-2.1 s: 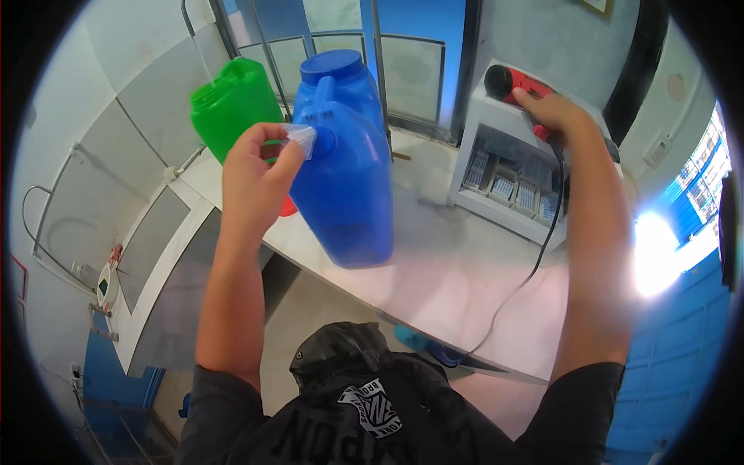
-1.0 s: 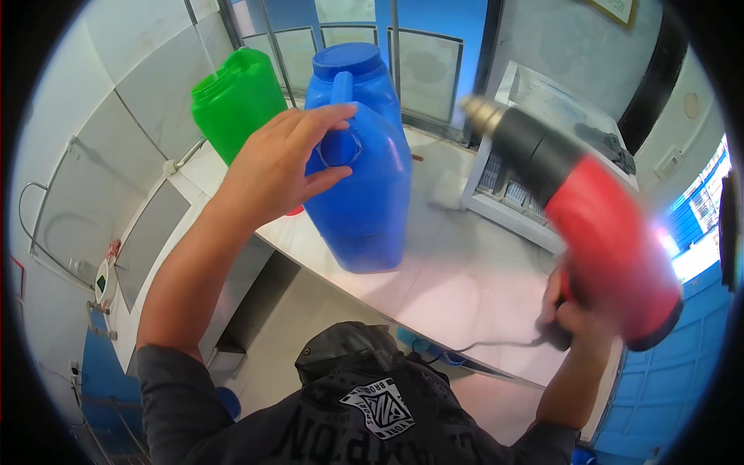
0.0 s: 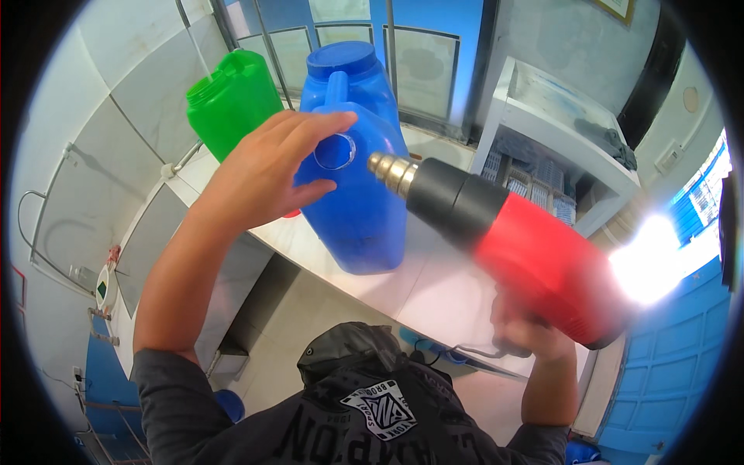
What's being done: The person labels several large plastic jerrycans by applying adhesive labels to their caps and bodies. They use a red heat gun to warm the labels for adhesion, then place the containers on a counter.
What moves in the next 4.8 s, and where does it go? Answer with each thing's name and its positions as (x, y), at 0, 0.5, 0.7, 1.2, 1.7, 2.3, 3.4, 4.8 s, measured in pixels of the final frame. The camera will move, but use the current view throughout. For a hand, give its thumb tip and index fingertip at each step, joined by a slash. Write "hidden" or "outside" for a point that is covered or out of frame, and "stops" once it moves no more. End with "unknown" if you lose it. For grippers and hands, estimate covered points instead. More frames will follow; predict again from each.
red and black heat gun: (517, 242) (509, 243) (508, 237) (521, 215) (583, 79) (543, 92) stops
large blue jerrycan: (356, 170) (356, 170) (356, 170) (356, 170) (356, 170) (351, 169) (398, 213) (320, 97)
round blue screw lid: (342, 56) (342, 56) (342, 56) (342, 56) (342, 56) (356, 56) (457, 265) (497, 295)
clear printed plastic seal: (335, 151) (335, 151) (335, 151) (335, 151) (302, 157) (277, 162) (339, 219) (401, 182)
left hand: (325, 178)/(349, 117) (317, 183)/(321, 107) (323, 184)/(320, 122) (325, 174)/(317, 130) (328, 168)/(343, 149) (321, 115)/(314, 98) (443, 274)/(446, 246) (410, 195)/(416, 187)
right hand: (504, 333)/(501, 291) (497, 326)/(493, 301) (506, 326)/(496, 283) (522, 304)/(510, 254) (576, 121)/(577, 113) (551, 115)/(559, 84) (509, 263)/(463, 265) (476, 315)/(525, 277)

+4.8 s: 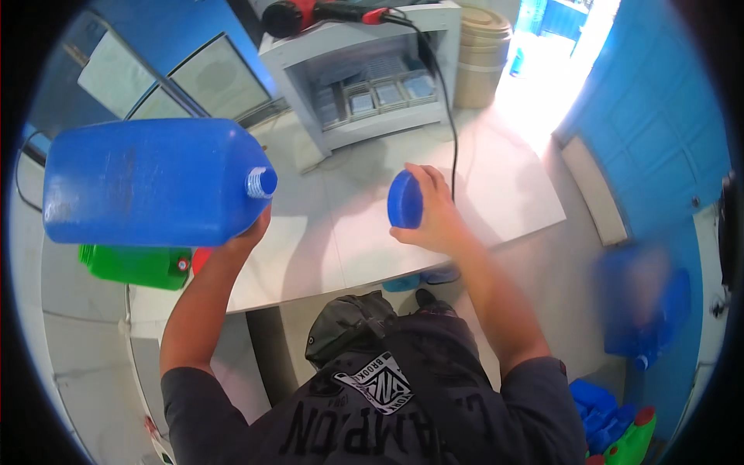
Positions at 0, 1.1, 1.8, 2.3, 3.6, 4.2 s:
large blue jerrycan: (151, 181) (213, 201) (221, 173) (225, 182) stops
round blue screw lid: (405, 200) (301, 156) (321, 162) (346, 204) stops
clear printed plastic seal: (259, 183) hidden (148, 124) (148, 122) hidden hidden
left hand: (269, 187)/(267, 178) (120, 208)/(131, 193) (283, 236)/(235, 235) (290, 256)/(258, 245) (446, 320)/(431, 303) (506, 282)/(493, 266)
right hand: (399, 231)/(413, 168) (301, 158)/(308, 141) (334, 169)/(327, 151) (378, 290)/(379, 285) (488, 370)/(487, 363) (510, 350)/(508, 345)

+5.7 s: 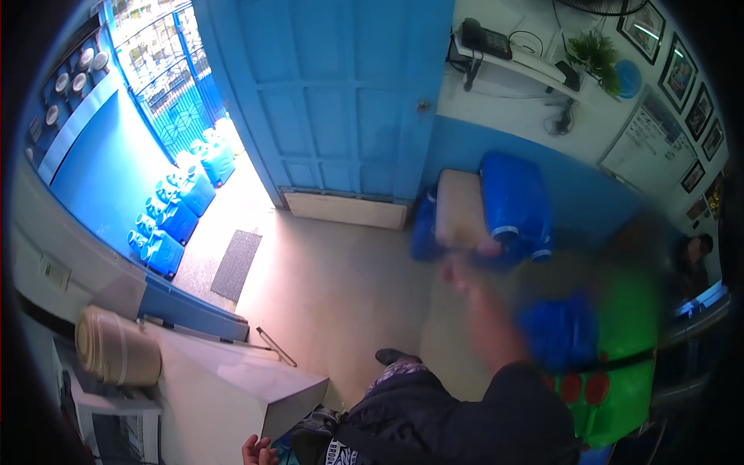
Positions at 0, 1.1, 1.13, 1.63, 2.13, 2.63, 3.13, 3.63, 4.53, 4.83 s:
left hand: (266, 434)/(261, 427) outside/(309, 463) outside outside outside outside outside unknown
right hand: (446, 258)/(447, 259) (528, 65)/(530, 58) (529, 69)/(531, 62) (417, 326)/(413, 318) outside outside (135, 429)/(129, 422) (126, 452)/(122, 446) unknown

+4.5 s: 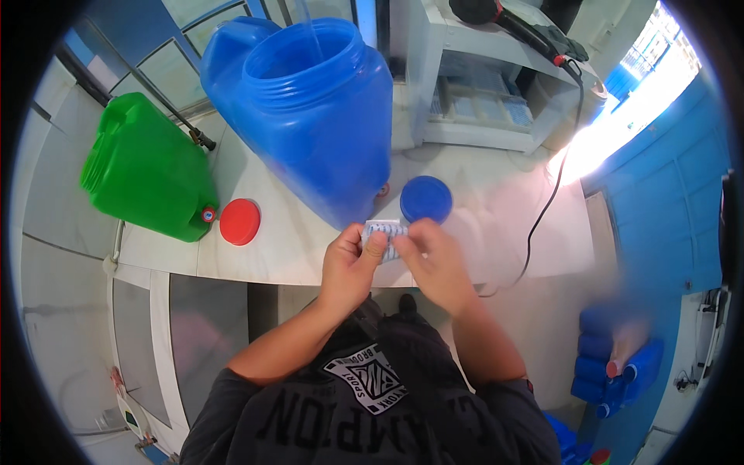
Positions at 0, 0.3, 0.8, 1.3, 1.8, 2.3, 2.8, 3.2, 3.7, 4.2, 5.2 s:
red and black heat gun: (482, 9) (482, 9) (482, 9) (486, 9) outside hidden (302, 199) (243, 201) (247, 201) (251, 201) (519, 275)
clear printed plastic seal: (385, 237) (375, 270) (350, 240) (256, 224) (270, 231) (209, 215) stops
left hand: (382, 235)/(385, 241) (357, 247)/(373, 238) (335, 245)/(340, 241) (254, 228)/(246, 222) (267, 234)/(261, 231) (211, 216)/(215, 221) (224, 216)/(206, 218) (224, 217)/(207, 217) (224, 216)/(211, 216) (226, 222)/(212, 221) (249, 261)/(227, 240)
right hand: (399, 243)/(407, 241) (390, 276)/(386, 259) (351, 255)/(351, 244) (505, 24)/(528, 20) (526, 5)/(528, 6) (643, 353)/(643, 213) (320, 270)/(323, 254) (248, 239)/(255, 235) (249, 237)/(260, 231) (256, 238)/(264, 234) (470, 307)/(441, 259)

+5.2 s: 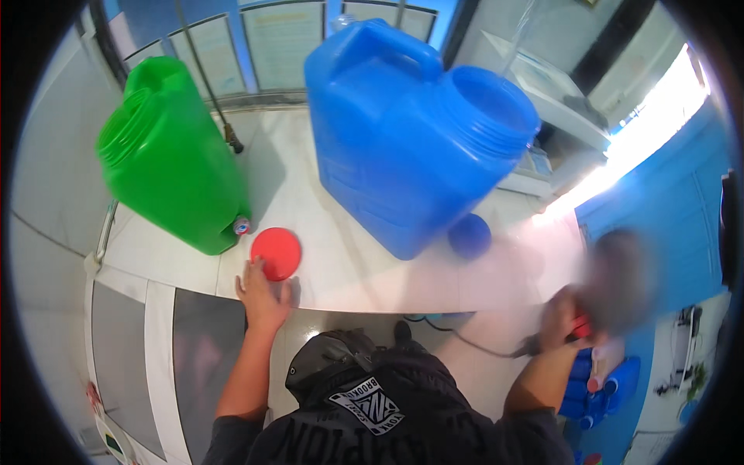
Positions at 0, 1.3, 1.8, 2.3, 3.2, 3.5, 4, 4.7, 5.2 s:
red and black heat gun: (614, 285) (561, 85) (561, 85) (561, 85) (561, 85) (561, 85) (550, 79) (633, 131) (528, 205)
clear printed plastic seal: hidden hidden (502, 155) (535, 210) (538, 250) (519, 248) (443, 231) (453, 226) (453, 224)
left hand: (289, 283)/(265, 258) (426, 215)/(437, 222) (424, 218)/(432, 218) (491, 225)/(485, 225) (491, 251)/(484, 245) (467, 249)/(465, 247) (420, 228)/(408, 234) (432, 232)/(416, 230) (435, 231)/(415, 225)
right hand: (581, 309)/(558, 281) (508, 147)/(509, 144) (493, 157)/(498, 154) (508, 239)/(507, 215) (510, 243)/(504, 240) (504, 244)/(500, 233) (561, 106)/(568, 108) (636, 178)/(618, 156) (549, 235)/(537, 226)

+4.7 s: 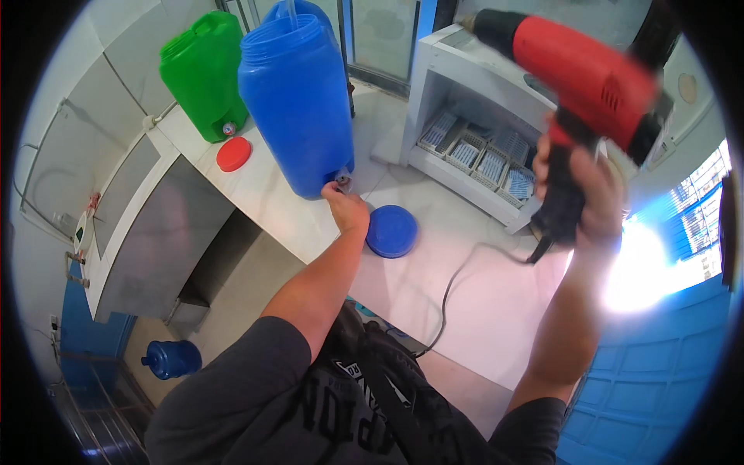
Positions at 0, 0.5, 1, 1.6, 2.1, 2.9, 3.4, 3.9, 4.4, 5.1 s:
red and black heat gun: (575, 72) (417, 183) (418, 180) (420, 196) (424, 184) (516, 41) hidden hidden hidden hidden
left hand: (348, 193)/(332, 183) (352, 195)/(333, 178) (352, 195)/(329, 180) (350, 194)/(335, 187) (234, 271)/(230, 272) (221, 359)/(217, 366) (231, 426)/(236, 427) (329, 451)/(334, 451) (318, 453)/(322, 454) outside
right hand: (570, 151)/(550, 121) (426, 232)/(429, 221) (420, 223)/(419, 213) (423, 236)/(420, 225) (430, 223)/(424, 213) (521, 55)/(535, 48) (149, 237)/(149, 225) (129, 338)/(125, 340) (208, 420)/(208, 420) (258, 311)/(259, 307)

